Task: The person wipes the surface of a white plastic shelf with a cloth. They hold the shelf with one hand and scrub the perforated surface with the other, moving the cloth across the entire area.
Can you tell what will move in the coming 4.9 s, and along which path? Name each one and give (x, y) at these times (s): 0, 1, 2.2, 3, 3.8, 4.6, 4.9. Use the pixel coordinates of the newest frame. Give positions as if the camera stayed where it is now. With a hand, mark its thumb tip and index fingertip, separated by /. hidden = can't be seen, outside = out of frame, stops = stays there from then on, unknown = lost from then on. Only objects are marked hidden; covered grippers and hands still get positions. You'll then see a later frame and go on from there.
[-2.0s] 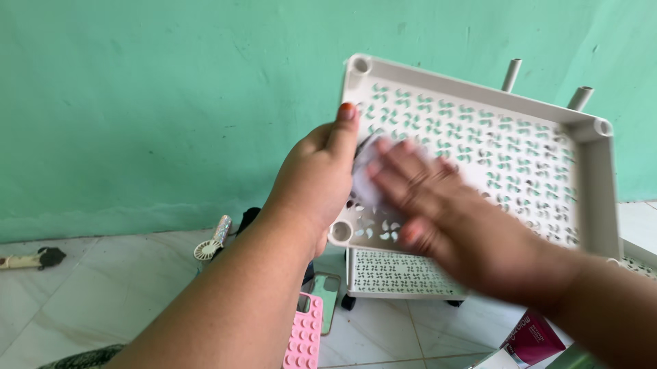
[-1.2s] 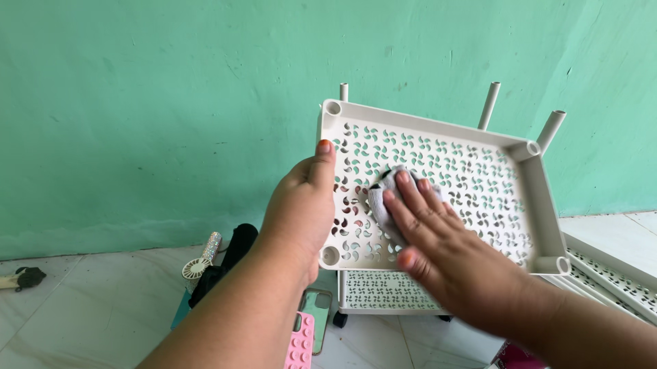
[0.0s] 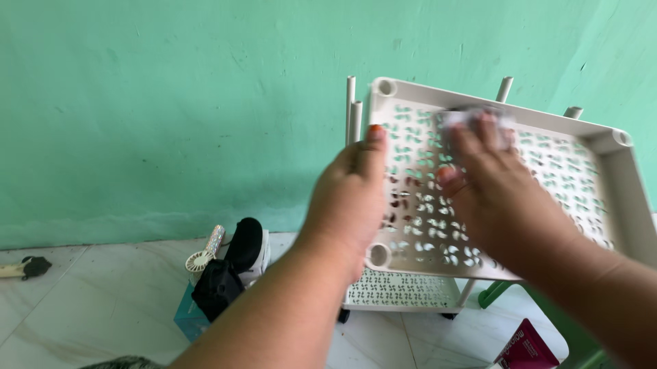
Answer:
white perforated plastic shelf tray: (503, 187) (488, 188) (470, 168) (492, 186) (472, 167) (438, 194) (433, 197)
small light grey cloth: (472, 128) (527, 156) (431, 154) (422, 162) (521, 139) (457, 176) (475, 180)
left hand: (376, 127)/(388, 149) (391, 134)/(402, 169) (354, 123)/(371, 146) (381, 121)/(397, 141) (351, 115)/(371, 137) (350, 146)/(364, 171) (349, 153)/(364, 176)
right hand: (449, 179)/(454, 135) (471, 162)/(505, 133) (441, 210)/(426, 162) (409, 241)/(394, 171) (503, 192)/(503, 151) (453, 241)/(444, 205) (441, 217)/(438, 186)

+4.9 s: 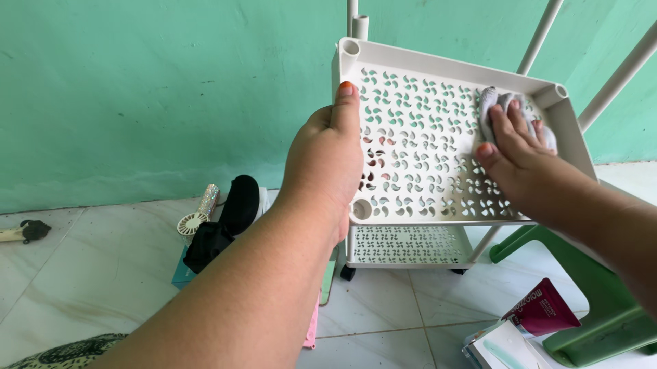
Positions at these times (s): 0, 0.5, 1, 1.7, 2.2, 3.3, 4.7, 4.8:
white perforated plastic shelf tray: (462, 141) (449, 140) (444, 127) (456, 132) (473, 128) stops
small light grey cloth: (512, 118) (493, 125) (488, 104) (449, 97) (433, 90) (471, 100) (480, 102) (465, 91)
left hand: (346, 83)/(368, 118) (353, 89)/(370, 128) (357, 69)/(374, 110) (361, 64)/(376, 107) (375, 59)/(386, 101) (411, 62)/(397, 99) (432, 67)/(411, 109) (432, 63)/(413, 106)
right hand: (464, 167)/(461, 128) (450, 171)/(457, 133) (460, 156)/(465, 119) (445, 165)/(452, 124) (432, 152)/(435, 93) (452, 135)/(452, 102) (445, 146)/(460, 120) (450, 145)/(464, 105)

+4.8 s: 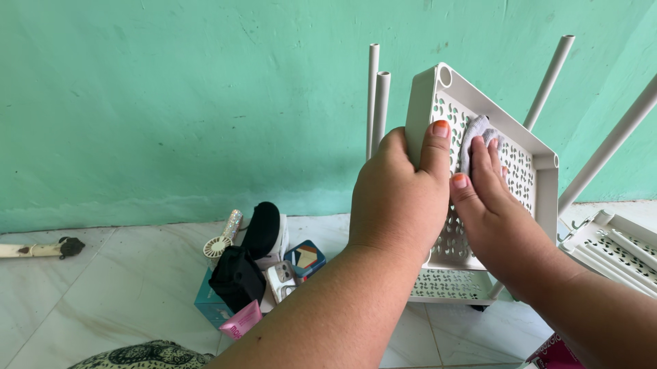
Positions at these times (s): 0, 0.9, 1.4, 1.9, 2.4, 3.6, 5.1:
white perforated plastic shelf tray: (483, 174) (495, 178) (492, 162) (492, 165) (483, 154) (516, 167) (487, 149)
small light grey cloth: (478, 138) (456, 128) (505, 131) (545, 171) (505, 157) (439, 149) (558, 159)
left hand: (447, 122)/(431, 153) (438, 121)/(427, 152) (431, 106)/(423, 136) (430, 112)/(423, 144) (417, 97)/(411, 128) (391, 105)/(404, 131) (370, 100)/(389, 123)
right hand: (465, 186)/(478, 150) (446, 200)/(452, 141) (479, 166)/(494, 125) (483, 194)/(517, 164) (465, 215)/(475, 171) (443, 213)/(432, 147) (517, 183)/(559, 149)

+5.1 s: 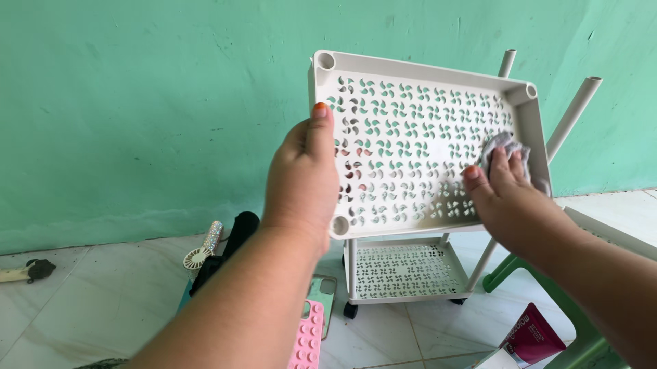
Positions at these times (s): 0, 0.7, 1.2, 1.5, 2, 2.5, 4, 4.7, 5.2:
white perforated plastic shelf tray: (431, 147) (437, 153) (453, 157) (453, 156) (465, 163) (461, 162) (451, 137) (441, 131) (461, 155)
small light grey cloth: (504, 156) (476, 153) (418, 138) (416, 134) (415, 127) (452, 121) (382, 180) (515, 149) (548, 137)
left hand: (328, 108)/(350, 128) (327, 112)/(347, 133) (335, 116)/(356, 139) (340, 109)/(363, 143) (356, 114)/(372, 147) (359, 118)/(373, 153) (315, 105)/(345, 122) (302, 92)/(332, 110) (324, 109)/(351, 126)
right hand: (471, 178)/(505, 148) (453, 178)/(468, 149) (404, 185)/(398, 136) (415, 180)/(404, 133) (416, 173)/(412, 118) (434, 160)/(444, 112) (401, 241)/(388, 236) (524, 151)/(515, 152) (511, 166)/(542, 132)

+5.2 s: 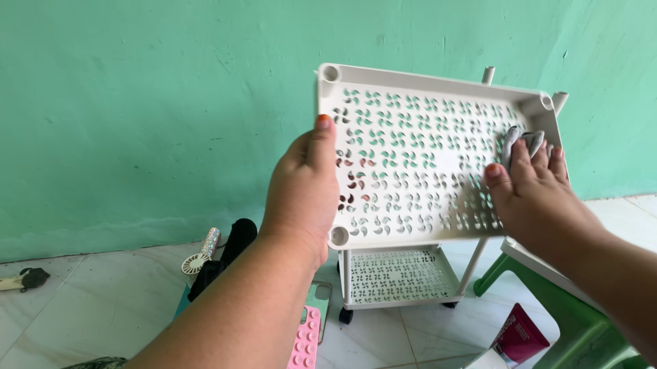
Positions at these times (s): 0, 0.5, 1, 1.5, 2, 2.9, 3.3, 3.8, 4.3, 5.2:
white perforated plastic shelf tray: (441, 160) (483, 171) (488, 181) (470, 184) (455, 178) (428, 168) (472, 177) (487, 188) (492, 185) (465, 146)
small light grey cloth: (523, 146) (400, 160) (454, 128) (500, 149) (502, 148) (501, 163) (532, 134) (449, 139) (421, 143) (451, 203)
left hand: (322, 120)/(345, 135) (356, 124)/(375, 139) (370, 130)/(385, 151) (364, 138)/(379, 161) (342, 134)/(359, 147) (324, 128)/(347, 144) (349, 130)/(369, 145) (372, 135)/(381, 155) (370, 138)/(383, 154) (338, 113)/(364, 142)
right hand: (490, 172)/(518, 141) (382, 220)/(365, 158) (433, 171)/(441, 123) (477, 161)/(495, 130) (468, 169)/(478, 130) (474, 185)/(498, 157) (479, 158)/(497, 118) (431, 194)/(429, 136) (419, 197)/(419, 135) (442, 256)/(469, 210)

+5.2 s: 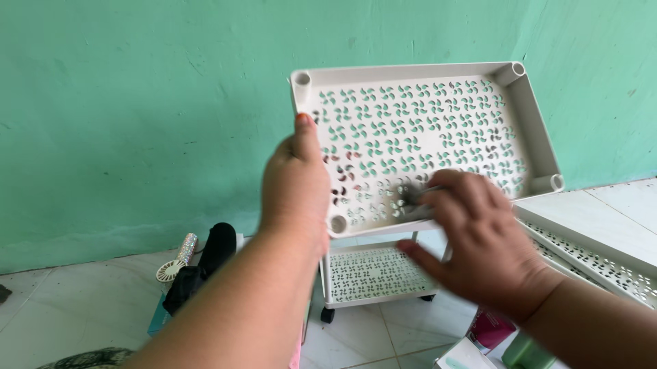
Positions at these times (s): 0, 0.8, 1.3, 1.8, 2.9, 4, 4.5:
white perforated plastic shelf tray: (424, 144) (418, 144) (478, 177) (429, 246) (433, 227) (421, 264) (398, 263)
small light grey cloth: (416, 198) (499, 190) (403, 216) (464, 130) (435, 165) (431, 178) (401, 170)
left hand: (303, 114)/(332, 142) (288, 103)/(319, 129) (337, 118)/(351, 145) (385, 149)/(356, 197) (352, 153)/(362, 184) (408, 173)/(417, 201) (383, 147)/(390, 194)
right hand: (409, 248)/(432, 204) (494, 227)/(505, 185) (413, 255)/(416, 229) (436, 160)/(436, 145) (448, 183)/(444, 172) (451, 151)/(448, 173) (421, 177)/(410, 169)

